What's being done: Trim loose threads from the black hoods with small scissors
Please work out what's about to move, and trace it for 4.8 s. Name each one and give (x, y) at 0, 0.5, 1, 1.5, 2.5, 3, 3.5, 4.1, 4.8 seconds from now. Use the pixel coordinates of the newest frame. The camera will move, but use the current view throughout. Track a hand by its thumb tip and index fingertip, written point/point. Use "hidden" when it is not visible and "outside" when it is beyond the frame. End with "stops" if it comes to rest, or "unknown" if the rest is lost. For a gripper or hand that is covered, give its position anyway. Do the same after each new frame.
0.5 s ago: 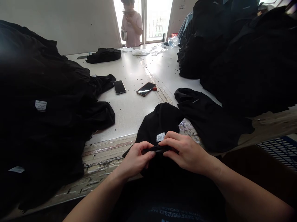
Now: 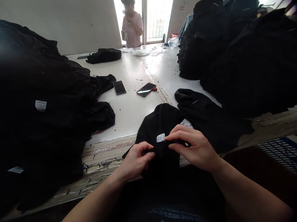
black hood with white label: (159, 138) (156, 140) (158, 145) (160, 144) (159, 145) (158, 145) (157, 146) (156, 147) (134, 145)
small black thread snips: (175, 142) (218, 137) (162, 109) (168, 112) (172, 113) (174, 112) (167, 115) (162, 116) (187, 90)
left hand: (156, 153)/(156, 155) (150, 159)/(152, 158) (151, 133)/(154, 134) (158, 119)/(159, 123) (155, 117)/(154, 124) (146, 111)/(147, 117) (152, 116)/(153, 122) (149, 112)/(149, 119) (106, 151)/(116, 144)
right hand: (168, 147)/(164, 144) (186, 130)/(188, 149) (157, 113)/(158, 111) (158, 114)/(161, 113) (161, 113)/(163, 114) (162, 112)/(165, 112) (160, 118)/(161, 112) (163, 117)/(160, 117) (167, 99)/(167, 100)

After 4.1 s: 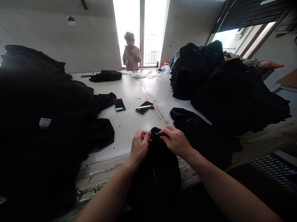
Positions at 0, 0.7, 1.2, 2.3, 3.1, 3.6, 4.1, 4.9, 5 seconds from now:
black hood with white label: (158, 166) (138, 164) (146, 157) (149, 146) (150, 148) (150, 148) (149, 150) stops
small black thread snips: (161, 134) (182, 113) (248, 122) (144, 173) (153, 174) (151, 172) (154, 178) (150, 172) (150, 172)
left hand: (150, 130)/(150, 136) (112, 170)/(122, 163) unknown
right hand: (162, 135)/(160, 135) (166, 120)/(166, 120) (220, 122)/(218, 121) (142, 175)/(139, 176) (151, 176)/(147, 174) (147, 178)/(146, 171) (147, 183)/(146, 175) (146, 174)/(142, 172) (146, 174)/(142, 172)

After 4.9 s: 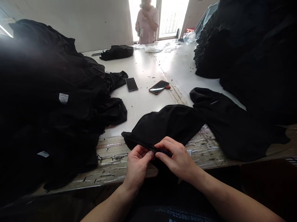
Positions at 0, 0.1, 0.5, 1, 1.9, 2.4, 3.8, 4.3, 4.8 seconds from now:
small black thread snips: (163, 151) (164, 151) (163, 151) (156, 151) (154, 150) (155, 150) (159, 147) (150, 147) (150, 148)
left hand: (155, 151)/(154, 146) (155, 151)/(154, 146) (153, 150)/(152, 149) (154, 152)/(154, 152) (152, 151)/(152, 151) (149, 150)/(149, 150) (146, 148)/(147, 147) (141, 146)/(143, 144) (143, 148)/(145, 146)
right hand: (159, 153)/(155, 150) (159, 153)/(155, 150) (159, 151)/(155, 152) (155, 152)/(152, 151) (154, 151)/(151, 151) (155, 150)/(153, 152) (153, 149)/(151, 150) (151, 150)/(147, 146) (150, 149)/(147, 148)

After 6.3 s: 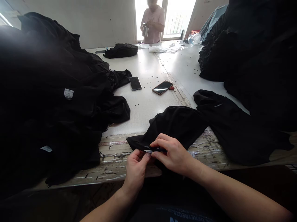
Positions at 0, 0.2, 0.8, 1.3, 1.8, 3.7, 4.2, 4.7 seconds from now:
black hood with white label: (169, 132) (169, 132) (169, 133) (168, 133) (169, 132) (161, 138) (140, 119) (171, 144)
small black thread snips: (155, 150) (154, 149) (168, 139) (157, 151) (157, 151) hidden (231, 117) (277, 117)
right hand: (154, 152)/(151, 150) (155, 151)/(152, 151) (161, 142)/(158, 142) (157, 153)/(155, 148) (157, 151)/(156, 151) (159, 159)/(158, 154) (214, 114)/(211, 120) (241, 114)/(235, 107)

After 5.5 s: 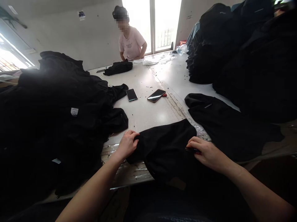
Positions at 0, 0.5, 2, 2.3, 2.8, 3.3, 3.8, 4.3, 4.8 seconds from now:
black hood with white label: (163, 148) (165, 143) (161, 144) (161, 144) (154, 142) (155, 141) (156, 140) (169, 133) (162, 135)
small black thread snips: (194, 150) hidden hidden hidden hidden (196, 126) (192, 151) (205, 120) (185, 111)
left hand: (137, 139)/(141, 136) (119, 102)/(120, 103) (148, 118)/(147, 117) (142, 115)/(142, 121) (136, 116)/(136, 119) (129, 117)/(127, 116) (157, 111)/(154, 111) (176, 106)/(175, 109) (160, 110)/(166, 112)

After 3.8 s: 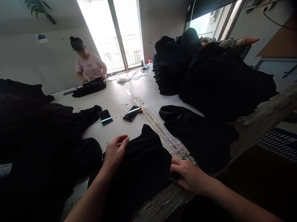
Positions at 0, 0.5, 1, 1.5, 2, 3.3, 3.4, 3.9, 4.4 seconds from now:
black hood with white label: (135, 173) (148, 162) (140, 166) (141, 167) (141, 166) (139, 165) (139, 165) (139, 166) (139, 167)
small black thread snips: (175, 176) (177, 138) (158, 132) (150, 137) (148, 136) (146, 137) (146, 136) (145, 137) (147, 137)
left hand: (130, 138)/(128, 137) (148, 129)/(148, 131) (134, 135)/(141, 136) (135, 136)/(144, 136) (136, 136)/(143, 137) (136, 136)/(142, 138) stops
right hand: (177, 177)/(176, 180) (169, 142)/(169, 138) (155, 135)/(153, 129) (153, 136)/(147, 134) (152, 136)/(146, 135) (151, 136)/(144, 135) stops

